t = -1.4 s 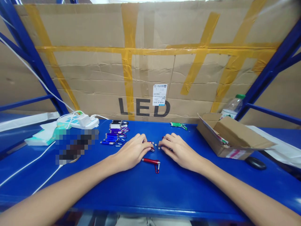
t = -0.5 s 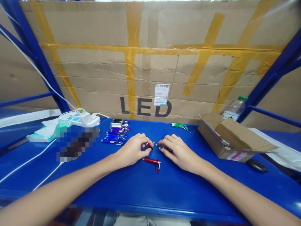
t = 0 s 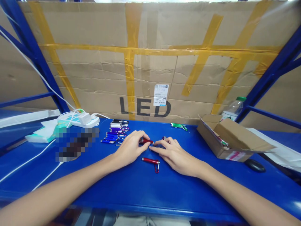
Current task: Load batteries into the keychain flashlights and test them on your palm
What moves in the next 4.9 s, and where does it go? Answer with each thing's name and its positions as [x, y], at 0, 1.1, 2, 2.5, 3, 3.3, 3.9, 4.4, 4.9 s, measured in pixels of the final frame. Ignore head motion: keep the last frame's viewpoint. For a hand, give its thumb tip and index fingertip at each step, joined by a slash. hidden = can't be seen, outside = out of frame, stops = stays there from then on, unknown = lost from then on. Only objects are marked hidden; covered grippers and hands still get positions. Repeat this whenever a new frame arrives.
red keychain flashlight: [145, 141] [151, 148] [153, 150] [153, 150] [153, 150] [152, 148] [150, 145] [152, 148] [154, 150]
left hand: [149, 142]/[148, 142] [156, 153]/[156, 149] [157, 155]/[156, 153] [156, 155]/[156, 153] [156, 154]/[156, 152] [154, 151]/[155, 149] [152, 150]/[154, 147] [154, 153]/[155, 149] [156, 155]/[158, 153]
right hand: [160, 154]/[148, 150] [160, 147]/[160, 147] [158, 150]/[157, 149] [158, 150]/[156, 149] [159, 151]/[156, 148] [159, 151]/[158, 148] [161, 150]/[160, 152] [162, 145]/[162, 146] [156, 153]/[159, 152]

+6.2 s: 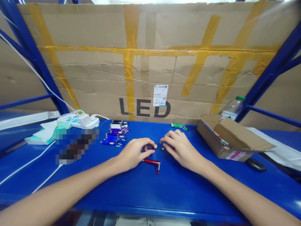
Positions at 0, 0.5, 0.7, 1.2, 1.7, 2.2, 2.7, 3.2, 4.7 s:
silver button battery: [163, 149] [161, 146] [161, 145] [157, 149] [157, 148] hidden hidden hidden hidden
right hand: [164, 145]/[159, 144] [164, 148]/[165, 151] [162, 145]/[162, 147] [160, 150]/[158, 150] [163, 146]/[159, 147] [166, 147]/[168, 151] [163, 145]/[162, 147] [164, 145]/[163, 147] [158, 148]/[161, 152]

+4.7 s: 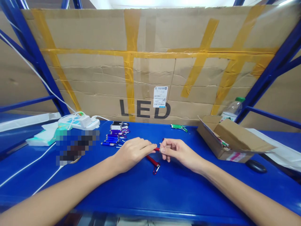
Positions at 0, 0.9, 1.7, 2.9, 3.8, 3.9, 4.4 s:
red keychain flashlight: [155, 149] [153, 149] [152, 147] [151, 146] [148, 143] [149, 143] [150, 147]
red flashlight end cap with ring: [160, 149] [160, 150] [159, 146] [159, 147] [154, 139] [155, 140] [159, 146]
left hand: [152, 151]/[157, 148] [155, 151]/[157, 149] [153, 148]/[156, 146] [155, 147]/[157, 148] [150, 138]/[150, 148] [151, 139]/[151, 147] [156, 149]/[154, 148]
right hand: [158, 150]/[161, 153] [162, 149]/[161, 154] [159, 146]/[161, 151] [162, 147]/[162, 151] [168, 147]/[170, 153] [167, 145]/[167, 149] [160, 149]/[157, 146]

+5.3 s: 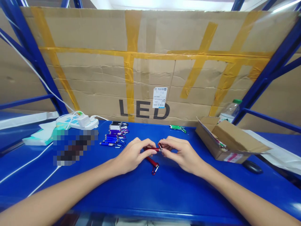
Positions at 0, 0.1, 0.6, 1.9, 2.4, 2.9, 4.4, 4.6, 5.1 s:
red keychain flashlight: [151, 149] [151, 149] [150, 144] [149, 160] [148, 163] stops
red keychain flashlight: [151, 161] [151, 161] [151, 161] [150, 164] [150, 168] stops
red flashlight end cap with ring: [159, 149] [159, 149] [158, 144] [156, 161] [156, 163] stops
red carabiner clip: [161, 146] [160, 146] [160, 144] [162, 160] [162, 163] stops
left hand: [156, 151]/[156, 150] [155, 151]/[155, 149] [154, 147]/[153, 145] [151, 165]/[153, 161] [150, 146]/[152, 147] [147, 144]/[147, 143] [152, 151]/[153, 148] stops
right hand: [161, 150]/[158, 148] [161, 150]/[158, 148] [161, 150]/[157, 145] [161, 153]/[164, 160] [160, 154]/[150, 144] [160, 153]/[155, 152] [159, 151]/[161, 151] [161, 149]/[159, 149] [163, 147]/[155, 147]

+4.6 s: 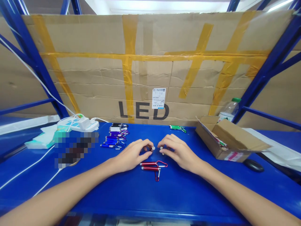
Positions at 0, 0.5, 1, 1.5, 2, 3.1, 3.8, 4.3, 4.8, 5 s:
silver button battery: [159, 144] [159, 144] [159, 144] [159, 144] [159, 144] [159, 144] [159, 144] [160, 145] [156, 150] [156, 151]
left hand: [152, 152]/[153, 150] [152, 153]/[154, 151] [152, 153]/[155, 151] [152, 153]/[154, 151] [153, 154]/[154, 151] [157, 159]/[157, 156] [153, 154]/[153, 150] [153, 154]/[153, 152] [155, 156]/[155, 154] [155, 157]/[156, 154]
right hand: [160, 150]/[159, 149] [163, 147]/[155, 147] [161, 148]/[159, 149] [161, 150]/[157, 148] [159, 154]/[156, 152] [158, 155]/[158, 156] [164, 154]/[164, 158] [162, 150]/[162, 152] [160, 150]/[160, 152] [160, 152]/[159, 153]

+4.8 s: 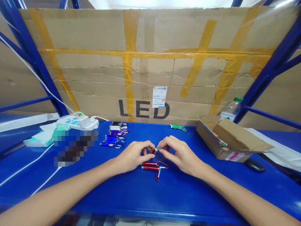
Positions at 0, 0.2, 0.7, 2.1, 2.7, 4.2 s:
right hand: [161, 150]/[161, 151] [161, 151]/[160, 153] [164, 147]/[158, 148] [162, 154]/[158, 157] [161, 154]/[157, 155] [164, 148]/[159, 148]

